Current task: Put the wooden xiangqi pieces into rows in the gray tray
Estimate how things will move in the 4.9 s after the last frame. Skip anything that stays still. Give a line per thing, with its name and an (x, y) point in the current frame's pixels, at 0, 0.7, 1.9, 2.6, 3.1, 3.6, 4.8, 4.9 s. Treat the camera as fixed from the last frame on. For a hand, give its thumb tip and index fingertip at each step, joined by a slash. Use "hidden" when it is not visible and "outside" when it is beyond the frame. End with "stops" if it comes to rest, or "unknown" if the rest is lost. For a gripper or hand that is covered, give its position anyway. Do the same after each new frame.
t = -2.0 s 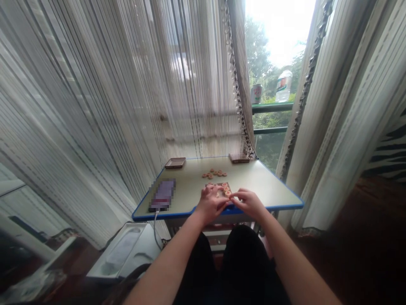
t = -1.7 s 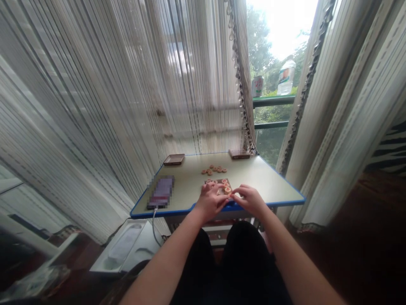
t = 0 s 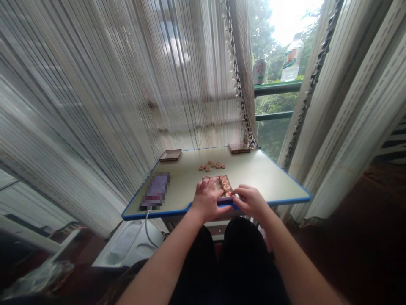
round wooden xiangqi piece: hidden hidden hidden (217, 166) (223, 175) (230, 194) stops
left hand: (232, 208)/(226, 194) (229, 205)/(222, 197) (210, 164)/(212, 164) (209, 164)/(212, 164) (212, 167)/(215, 165) (225, 201)/(227, 193) (198, 171)/(207, 167) (201, 167)/(208, 164)
right hand: (234, 197)/(231, 198) (234, 196)/(231, 197) (213, 167)/(212, 165) (213, 167)/(213, 166) (223, 176)/(222, 174) (231, 195)/(229, 191) (231, 175)/(226, 172) (229, 169)/(224, 166)

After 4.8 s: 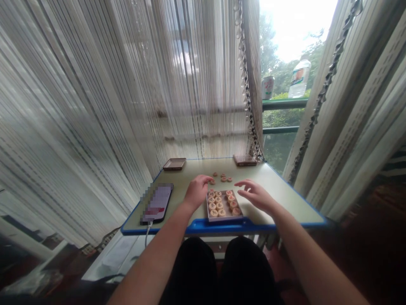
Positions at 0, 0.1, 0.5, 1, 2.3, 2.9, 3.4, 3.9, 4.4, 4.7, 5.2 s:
round wooden xiangqi piece: hidden hidden hidden hidden hidden hidden hidden hidden hidden (223, 180) (225, 189)
left hand: (205, 183)/(214, 180) (208, 179)/(215, 176) (212, 172)/(214, 171) (216, 175)/(218, 176) (214, 177)/(211, 178) (214, 177)/(212, 176) (203, 178)/(209, 175) (210, 174)/(213, 172) (211, 175)/(214, 176) (209, 174)/(212, 175) (219, 176)/(219, 177)
right hand: (239, 190)/(234, 186) (237, 183)/(232, 179) (226, 179)/(224, 171) (225, 177)/(222, 174) (228, 180)/(228, 179) (229, 181)/(227, 180) (232, 179)/(229, 177) (220, 177)/(215, 172) (219, 179)/(215, 177) (221, 179)/(219, 176) (225, 195)/(223, 192)

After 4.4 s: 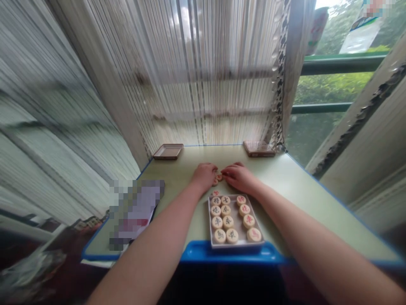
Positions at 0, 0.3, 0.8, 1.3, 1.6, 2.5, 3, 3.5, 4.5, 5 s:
round wooden xiangqi piece: hidden (230, 177) (235, 194) (234, 200) (234, 201) (233, 201) (233, 205) (233, 205) hidden hidden
round wooden xiangqi piece: hidden hidden (232, 175) (232, 175) (232, 175) (232, 175) (232, 172) (237, 168) (234, 201) (234, 203)
left hand: (215, 171)/(218, 172) (212, 171)/(216, 171) (226, 176)/(227, 176) (226, 178)/(226, 178) (227, 178)/(227, 179) (224, 177)/(225, 178) (214, 175)/(217, 173) (221, 173)/(223, 167) (221, 178)/(222, 170) (221, 178)/(221, 166)
right hand: (225, 177)/(220, 174) (228, 179)/(225, 174) (236, 208)/(234, 203) (235, 209)/(234, 205) (235, 210)/(237, 210) (236, 206)/(235, 208) (233, 173)/(229, 169) (233, 170)/(233, 163) (234, 209)/(233, 205) (236, 209)/(233, 203)

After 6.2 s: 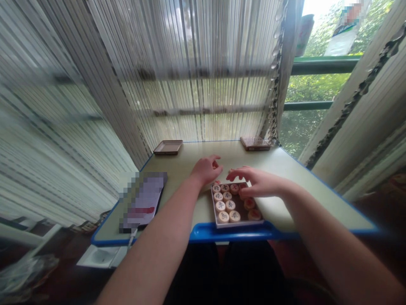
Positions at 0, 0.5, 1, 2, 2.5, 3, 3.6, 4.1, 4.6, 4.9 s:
round wooden xiangqi piece: hidden hidden hidden hidden (220, 169) (220, 169) (219, 169) (227, 158) (234, 160) (240, 163)
left hand: (223, 167)/(221, 159) (221, 167)/(222, 165) (231, 165)/(231, 162) (235, 165)/(235, 163) (214, 164)/(216, 161) (218, 171)/(216, 169) (223, 169)/(221, 168) (231, 160)/(227, 157) (237, 163)/(234, 163) (240, 163)/(237, 165)
right hand: (242, 191)/(229, 181) (238, 168)/(235, 166) (234, 166)/(233, 162) (236, 169)/(234, 164) (241, 169)/(240, 169) (239, 169)/(239, 167) (239, 169)/(239, 166) (237, 165)/(235, 159) (235, 166)/(233, 158) (240, 170)/(238, 164)

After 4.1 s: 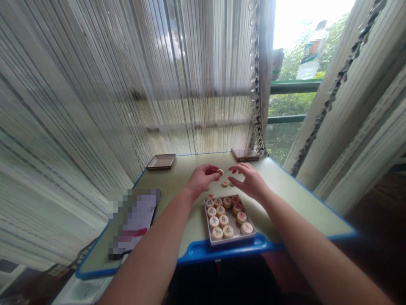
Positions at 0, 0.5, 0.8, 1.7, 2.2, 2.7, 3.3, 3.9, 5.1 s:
round wooden xiangqi piece: (220, 172) (227, 174) (231, 178) (229, 211) (230, 211) (230, 211) (230, 213) hidden hidden
left hand: (223, 174)/(220, 171) (229, 178)/(226, 177) (231, 179)/(230, 179) (228, 185)/(228, 185) (229, 185)/(229, 186) (229, 185)/(230, 188) (225, 184)/(224, 186) (219, 187)/(225, 187) (215, 181)/(221, 179)
right hand: (229, 179)/(227, 173) (228, 180)/(225, 173) (232, 185)/(230, 179) (237, 218)/(235, 218) (234, 215)/(234, 216) (234, 214)/(233, 217) (236, 194)/(233, 193) (233, 214)/(234, 215) (233, 182)/(231, 179)

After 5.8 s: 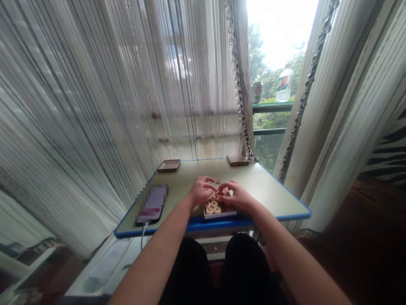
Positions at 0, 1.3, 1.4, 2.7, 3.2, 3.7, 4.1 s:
round wooden xiangqi piece: hidden (218, 182) (219, 181) (219, 190) (223, 204) (224, 209) (225, 208)
left hand: (211, 190)/(218, 191) (210, 177)/(211, 174) (213, 178)/(214, 176) (216, 186)/(218, 185) (220, 211)/(221, 201) (223, 217)/(223, 203) (223, 218)/(222, 207)
right hand: (220, 198)/(219, 193) (222, 183)/(217, 182) (220, 180)/(218, 178) (221, 191)/(220, 190) (225, 208)/(223, 206) (226, 212)/(223, 210) (227, 211)/(223, 209)

